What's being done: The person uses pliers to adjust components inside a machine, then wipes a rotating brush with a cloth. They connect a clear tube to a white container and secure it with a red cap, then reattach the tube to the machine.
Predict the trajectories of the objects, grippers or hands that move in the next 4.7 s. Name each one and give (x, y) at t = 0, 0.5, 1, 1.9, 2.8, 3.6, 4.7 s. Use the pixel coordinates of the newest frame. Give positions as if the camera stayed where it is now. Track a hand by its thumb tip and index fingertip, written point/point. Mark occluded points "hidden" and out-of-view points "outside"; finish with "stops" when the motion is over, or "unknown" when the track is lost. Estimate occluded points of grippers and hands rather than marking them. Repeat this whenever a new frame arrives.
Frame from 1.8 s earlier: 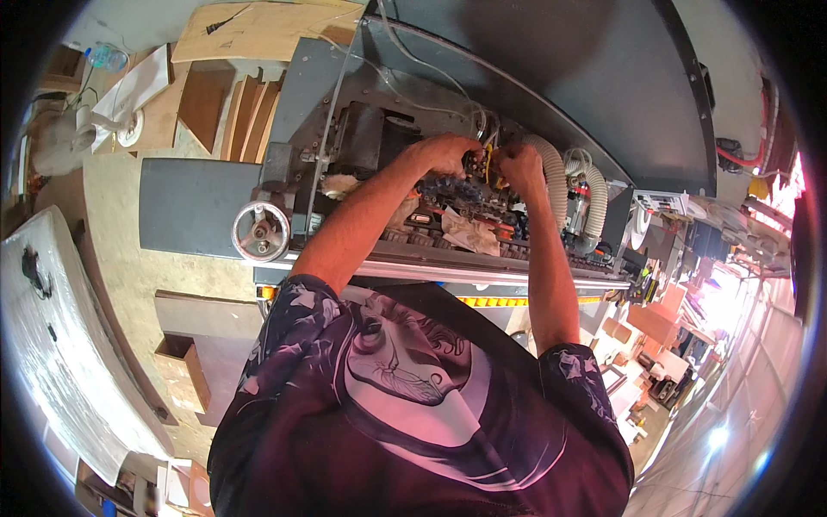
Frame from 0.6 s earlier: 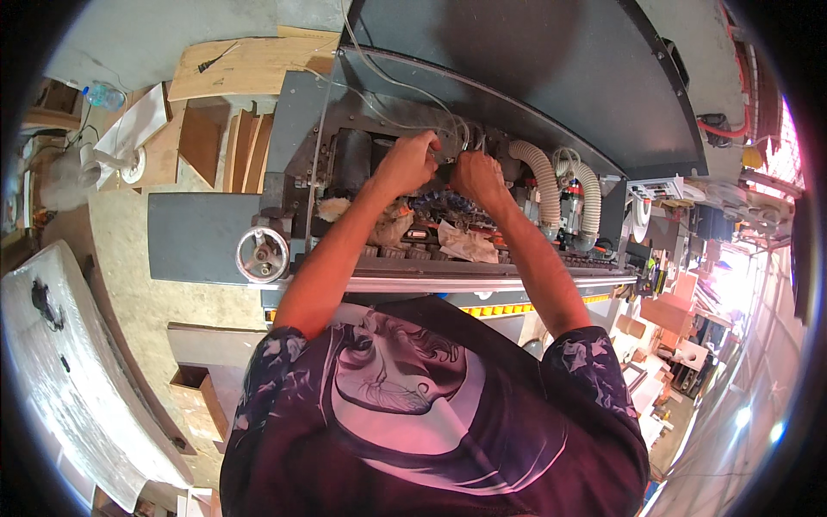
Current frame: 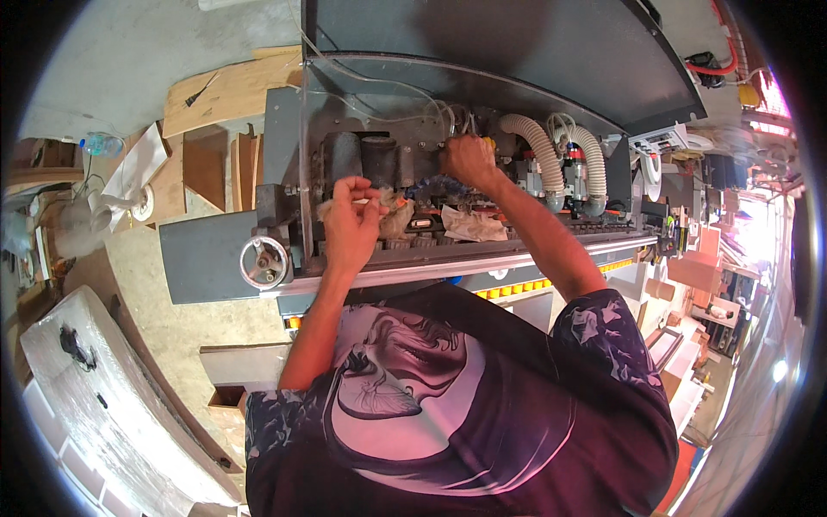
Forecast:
pliers with thick yellow and black handles: (491, 146) (491, 146) (491, 146) hidden hidden (507, 157) (481, 153)
left hand: (373, 201)/(367, 186) (439, 165)/(452, 143) (451, 175)/(450, 152) (445, 177)/(449, 151) (452, 175)/(457, 153) (453, 179)/(461, 155) (461, 175)/(460, 148)
right hand: (446, 157)/(456, 156) (469, 155)/(474, 157) (451, 159)/(458, 158) (436, 164)/(445, 173) (468, 161)/(473, 176) (505, 159)/(501, 165) (494, 168)/(497, 159)

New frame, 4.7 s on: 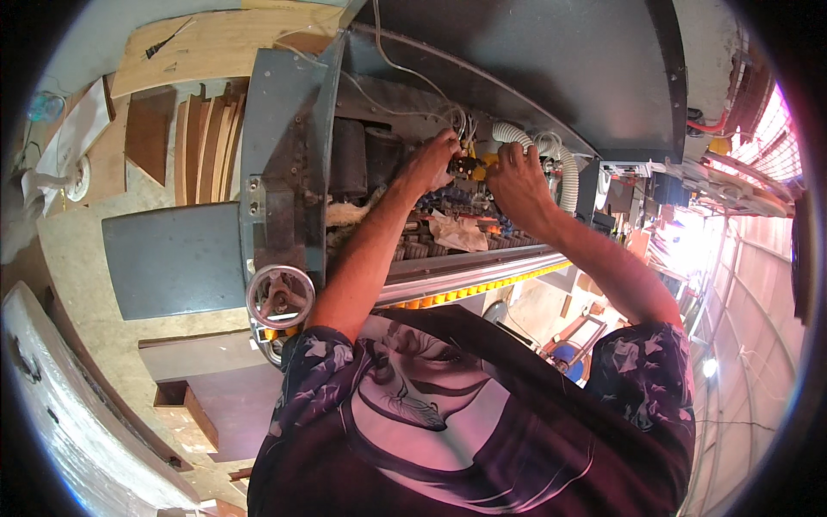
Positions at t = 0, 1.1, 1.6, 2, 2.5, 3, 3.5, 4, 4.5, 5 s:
left hand: (452, 179)/(458, 152) (452, 175)/(463, 154) (448, 178)/(467, 158) (449, 181)/(469, 157) (451, 176)/(469, 159) (454, 176)/(468, 154) (440, 175)/(460, 159) (435, 173)/(454, 152) (438, 174)/(454, 153) (444, 176)/(460, 154)
right hand: (502, 185)/(505, 176) (509, 185)/(511, 174) (497, 192)/(510, 190) (495, 182)/(504, 192) (494, 179)/(510, 185) (509, 186)/(510, 174) (475, 163)/(484, 162) (460, 158)/(462, 157) (457, 156)/(461, 156) (470, 162)/(468, 161)

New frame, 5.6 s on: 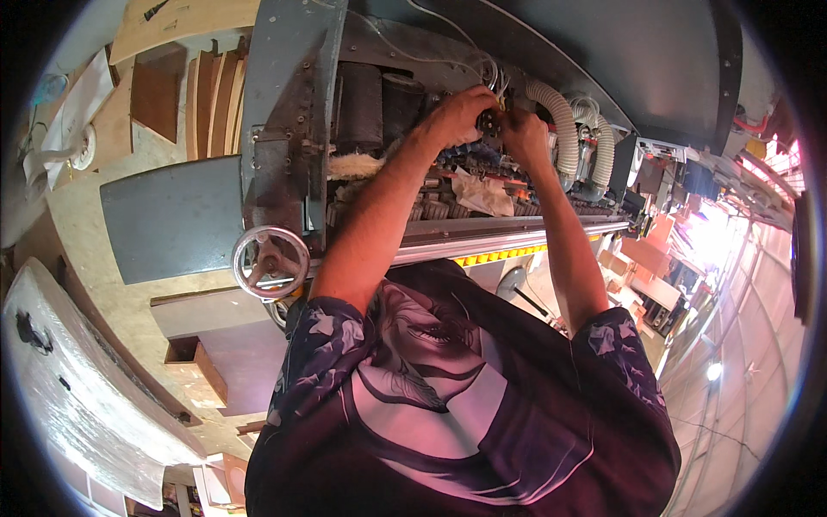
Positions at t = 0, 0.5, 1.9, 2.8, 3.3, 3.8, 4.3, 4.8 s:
left hand: (479, 131)/(497, 107) (479, 130)/(497, 108) (463, 121)/(474, 91) (473, 129)/(496, 102) (471, 133)/(502, 114) (474, 134)/(497, 113) (465, 127)/(492, 108) (475, 129)/(497, 105)
right hand: (502, 115)/(506, 119) (504, 118)/(506, 121) (542, 204)/(542, 198) (540, 204)/(541, 200) (538, 204)/(540, 200) (538, 204)/(537, 204) (557, 193)/(552, 191) (502, 115)/(502, 113)

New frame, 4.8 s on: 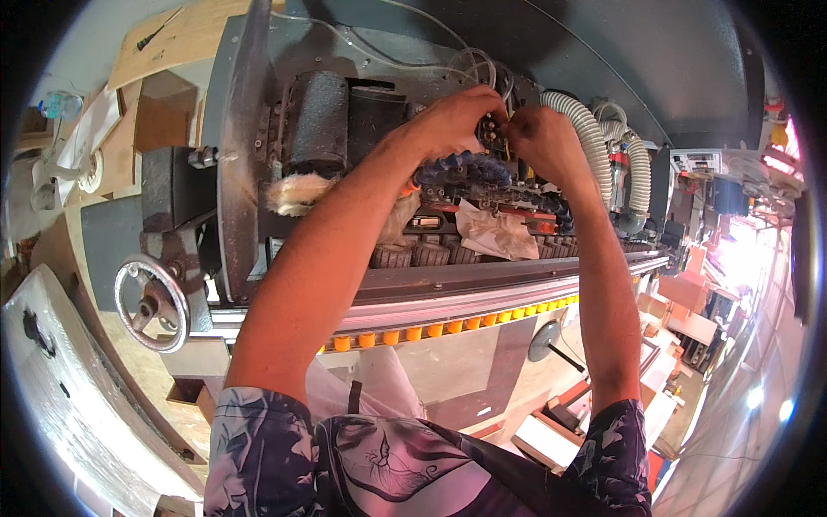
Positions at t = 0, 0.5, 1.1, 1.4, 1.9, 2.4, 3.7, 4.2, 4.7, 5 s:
pliers with thick yellow and black handles: (523, 147) (523, 147) (523, 147) (526, 140) (579, 153) (598, 151) (591, 178) (548, 129) (542, 132) (540, 131)
right hand: (510, 127)/(512, 128) (511, 128)/(517, 133) (522, 121)/(528, 125) (519, 146)/(530, 147) (582, 167)/(580, 159) (593, 173)/(603, 168) (596, 204)/(600, 184) (578, 152)/(576, 140) (576, 149)/(575, 134) (574, 146)/(572, 131)

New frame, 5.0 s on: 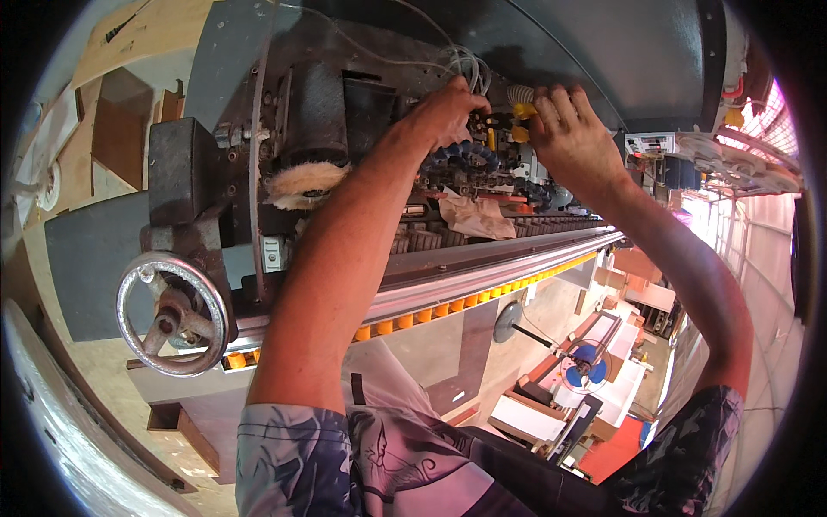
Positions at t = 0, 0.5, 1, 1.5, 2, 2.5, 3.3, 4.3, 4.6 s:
pliers with thick yellow and black handles: (521, 121) (518, 116) (520, 117) (520, 126) (565, 183) (543, 196) (524, 139) (509, 142) (511, 143)
left hand: (459, 143)/(486, 113) (467, 127)/(484, 111) (470, 141)/(493, 118) (464, 130)/(489, 108) (477, 137)/(475, 110) (476, 128)/(467, 117) (473, 142)/(477, 113) (474, 137)/(484, 107) (475, 137)/(488, 109)
right hand: (551, 135)/(549, 122) (542, 128)/(546, 121) (542, 125)/(542, 117) (553, 127)/(545, 106) (559, 193)/(565, 179) (539, 209)/(546, 193) (546, 159)/(549, 146) (538, 157)/(535, 146) (532, 162)/(532, 149)

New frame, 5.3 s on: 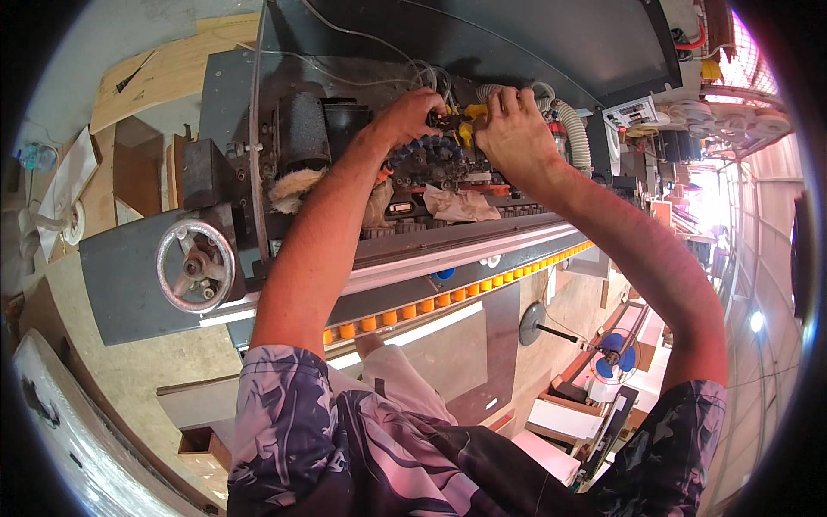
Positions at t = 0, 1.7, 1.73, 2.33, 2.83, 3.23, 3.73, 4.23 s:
pliers with thick yellow and black handles: (470, 121) (467, 118) (467, 118) (465, 123) (463, 123) (485, 111) (470, 112) (509, 133)
left hand: (440, 136)/(442, 112) (444, 141)/(447, 120) (444, 140)/(448, 120) (446, 142)/(452, 121) (443, 144)/(451, 124) (436, 143)/(439, 122) (412, 127)/(429, 120) (428, 101)/(439, 84)
right hand: (498, 134)/(500, 123) (503, 131)/(499, 119) (502, 130)/(499, 119) (494, 127)/(498, 121) (489, 132)/(485, 123) (503, 128)/(499, 115) (457, 120)/(464, 122) (478, 206)/(477, 209)

